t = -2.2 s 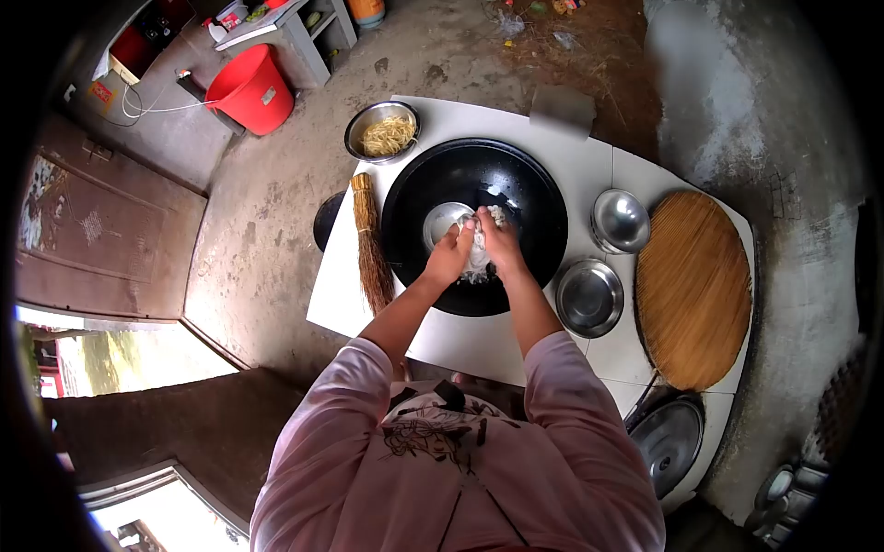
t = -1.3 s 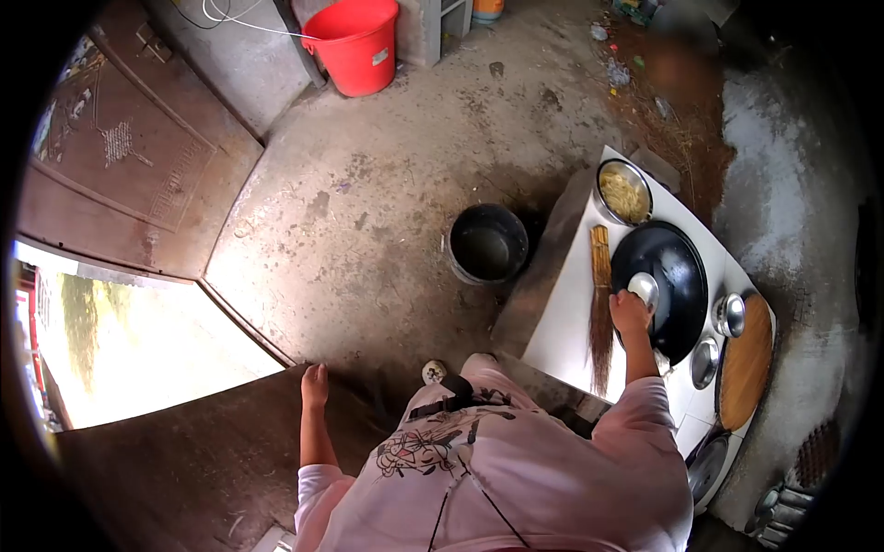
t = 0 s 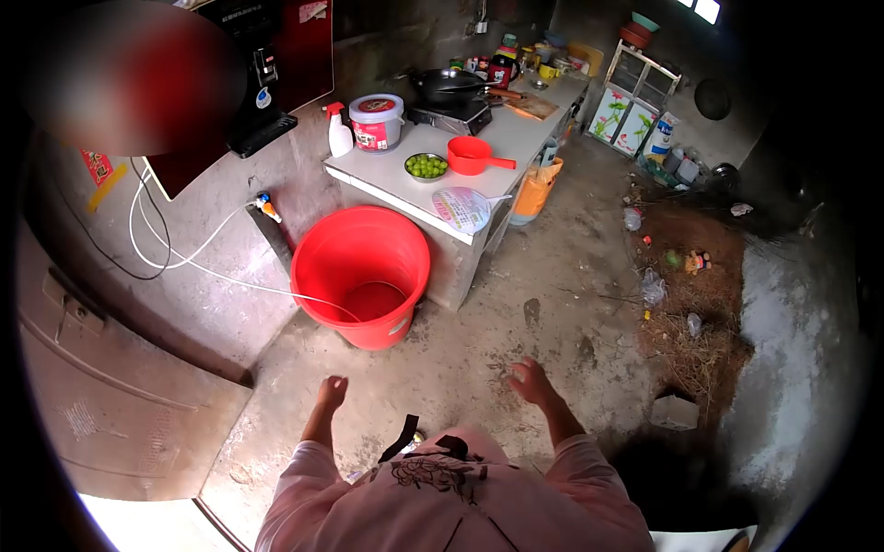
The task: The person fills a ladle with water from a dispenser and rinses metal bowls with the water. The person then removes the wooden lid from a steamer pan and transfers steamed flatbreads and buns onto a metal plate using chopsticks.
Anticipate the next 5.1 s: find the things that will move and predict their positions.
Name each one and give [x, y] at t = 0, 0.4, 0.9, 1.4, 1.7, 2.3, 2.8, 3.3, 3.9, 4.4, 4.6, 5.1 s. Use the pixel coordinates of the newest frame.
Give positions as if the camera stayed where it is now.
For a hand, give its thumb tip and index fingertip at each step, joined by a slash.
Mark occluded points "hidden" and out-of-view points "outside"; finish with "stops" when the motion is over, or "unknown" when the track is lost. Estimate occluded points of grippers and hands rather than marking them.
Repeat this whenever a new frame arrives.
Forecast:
red plastic ladle: [471, 155] [471, 155] [470, 154] [377, 168] [295, 234] [296, 238] [291, 238] [295, 242] [397, 378] outside outside hidden
left hand: [347, 379]/[341, 380] [354, 313]/[348, 314] [299, 249]/[288, 249] [275, 220]/[274, 215] [274, 204]/[273, 208] [273, 211]/[272, 208] [270, 214]/[269, 209] [267, 221]/[273, 220] [334, 342]/[331, 335] [446, 468]/[439, 461] [497, 535]/[493, 527] unknown
right hand: [508, 382]/[511, 365] [491, 207]/[499, 192] [493, 178]/[494, 176] [403, 199]/[408, 200] [322, 247]/[329, 247] [315, 253]/[324, 253] [306, 254]/[316, 254] [306, 264]/[315, 265] [387, 439]/[396, 438] outside outside unknown

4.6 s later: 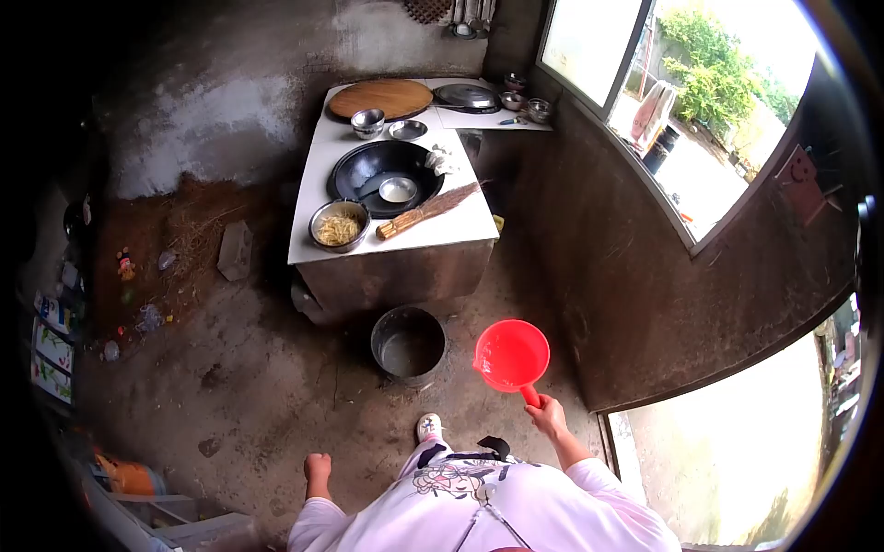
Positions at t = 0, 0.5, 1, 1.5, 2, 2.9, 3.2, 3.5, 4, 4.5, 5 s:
red plastic ladle: [512, 356] [557, 252] [504, 150] [447, 138] stops
small steel bowl: [367, 120] [367, 120] [367, 120] [367, 120] [367, 120] [430, 110] [436, 128] [436, 118] [433, 111] [437, 130] [431, 116]
left hand: [328, 446]/[326, 452] [507, 251]/[500, 255] [486, 202]/[482, 207] [467, 153]/[464, 158] [452, 137]/[451, 142] [445, 129]/[441, 133] [445, 134]/[439, 139] [448, 118]/[447, 125] [423, 128]/[422, 131] [434, 134]/[434, 143] [438, 119]/[422, 112]
right hand: [529, 411]/[535, 404] [582, 281]/[583, 275] [540, 157]/[538, 155] [484, 129]/[478, 129] [409, 101]/[406, 107] [434, 108]/[422, 103] [439, 126]/[431, 124] [447, 119]/[440, 123] [449, 103]/[438, 92] [444, 127]/[437, 126] [435, 125]/[437, 129]

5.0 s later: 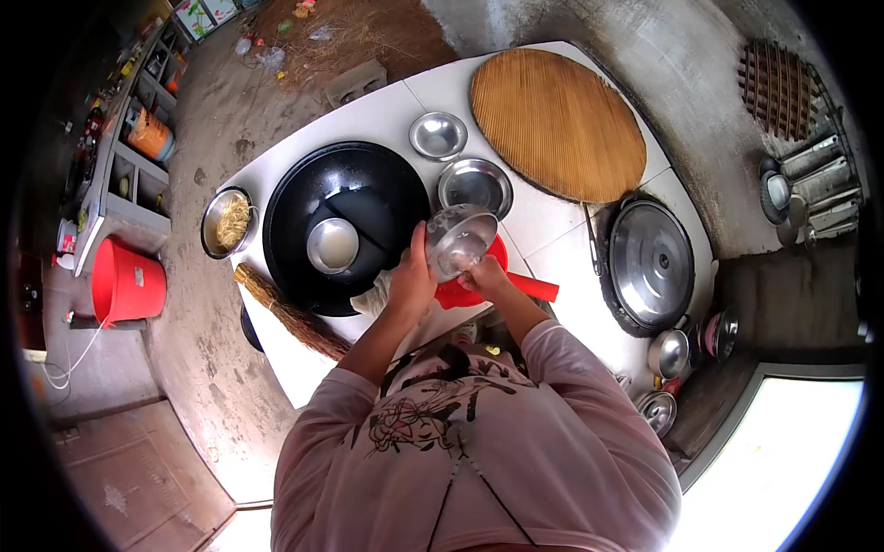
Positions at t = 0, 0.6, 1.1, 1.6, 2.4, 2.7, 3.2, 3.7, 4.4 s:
small steel bowl: [460, 241] [460, 249] [452, 235] [455, 248] [470, 241] [474, 255] [548, 222] stops
small steel bowl: [438, 135] [438, 135] [438, 135] [438, 135] [438, 135] [438, 135] [438, 135] [428, 132] [455, 236]
left hand: [428, 266]/[418, 226] [428, 259]/[422, 220] [422, 269]/[402, 227] [427, 280]/[403, 254] [456, 255]/[457, 259] [469, 244]/[478, 237] [431, 173]/[433, 183] [423, 155]/[427, 158] [432, 253]/[429, 227]
right hand: [457, 255]/[457, 263] [492, 234]/[497, 235] [462, 246]/[470, 239] [494, 257]/[489, 226] [508, 263]/[519, 224] [517, 270]/[507, 244] [561, 243]/[562, 244] [562, 255]/[563, 255] [541, 240]/[546, 231]

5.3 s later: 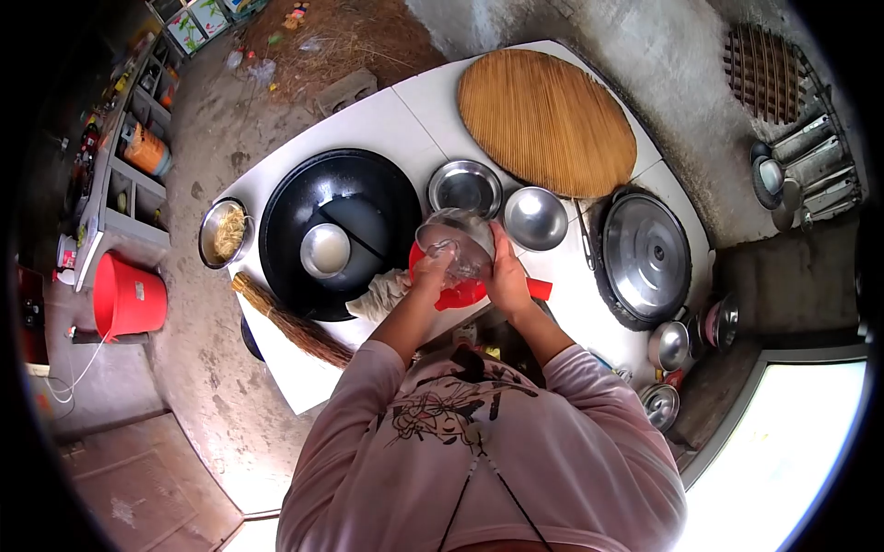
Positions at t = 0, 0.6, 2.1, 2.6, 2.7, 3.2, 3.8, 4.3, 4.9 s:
small steel bowl: [457, 243] [445, 268] [450, 262] [460, 254] [460, 251] [420, 148] [426, 140] stops
shallow steel plate: [464, 189] [464, 189] [464, 189] [464, 189] [464, 189] [464, 189] [472, 191] [343, 221] [338, 252]
left hand: [452, 250]/[451, 249] [402, 261]/[401, 272] [432, 280]/[426, 291] [437, 244]/[440, 234] [433, 242]/[436, 234] [413, 166]/[419, 181] [444, 187]/[434, 185] [325, 241]/[317, 232] [308, 272]/[318, 270]
right hand: [491, 265]/[498, 225] [473, 268]/[473, 252] [480, 268]/[480, 256] [502, 267]/[494, 235] [499, 266]/[498, 230] [495, 251]/[493, 236] [476, 248]/[473, 248] [448, 249]/[443, 251] [469, 238]/[468, 236]

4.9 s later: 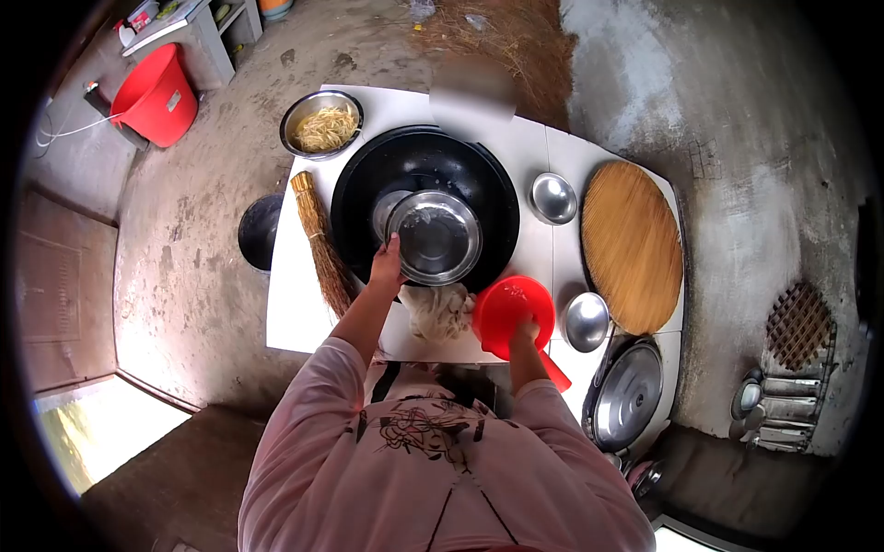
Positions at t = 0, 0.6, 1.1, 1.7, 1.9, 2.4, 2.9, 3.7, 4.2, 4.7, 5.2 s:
shallow steel plate: [434, 237] [434, 243] [439, 244] [448, 235] [434, 228] [445, 247] [398, 236] [388, 218] [393, 266] [453, 266] [464, 281]
round wooden lid: [631, 247] [631, 247] [631, 247] [631, 247] [631, 247] [631, 247] [631, 247] [631, 247] [635, 251] [685, 250] [735, 290]
left hand: [394, 234]/[398, 237] [407, 238]/[405, 240] [408, 248]/[409, 244] [421, 240]/[421, 241] [421, 247]/[424, 254] [459, 271]/[461, 279] [427, 250]/[439, 263] [408, 233]/[428, 238] [403, 273]/[423, 272] [452, 255]/[477, 245] [475, 265]/[493, 242]
right hand: [533, 302]/[530, 298] [531, 299]/[531, 298] [532, 277]/[523, 272] [519, 267]/[503, 261] [533, 294]/[530, 292] [451, 230]/[457, 204] [454, 258]/[450, 253] [495, 308]/[492, 287] [600, 274]/[610, 271] [703, 266]/[713, 267] [764, 340]/[770, 345]

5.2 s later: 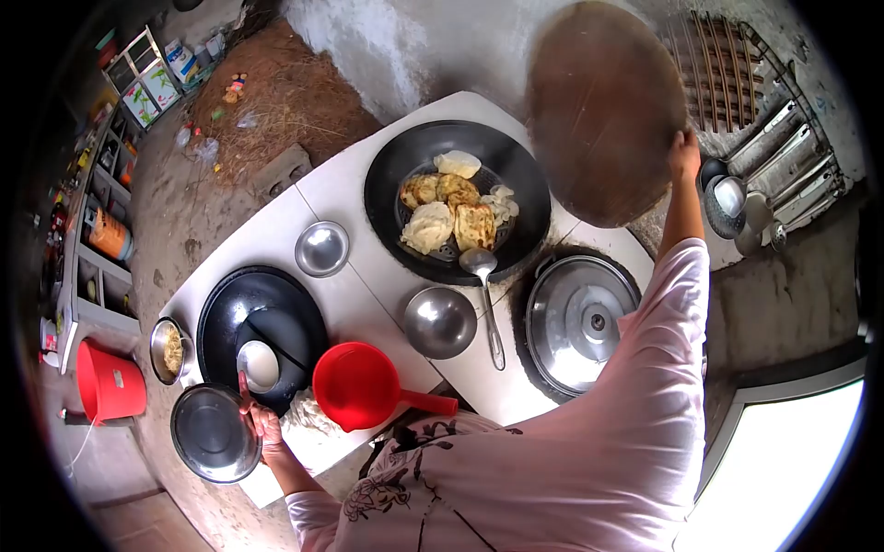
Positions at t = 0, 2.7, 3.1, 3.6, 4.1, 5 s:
shallow steel plate: [215, 433] [248, 369] [239, 376] [289, 300] [376, 288] hidden
round wooden lid: [605, 115] [585, 122] [585, 122] [585, 122] [585, 122] hidden
left hand: [239, 403]/[244, 373] [189, 491]/[205, 484] [191, 476]/[209, 469] [205, 433]/[226, 429] [267, 383]/[283, 384] unknown
right hand: [679, 134]/[693, 130] [233, 334]/[234, 325] [236, 348]/[238, 341] [321, 299]/[329, 297] [402, 275]/[412, 272] [235, 469]/[243, 454]

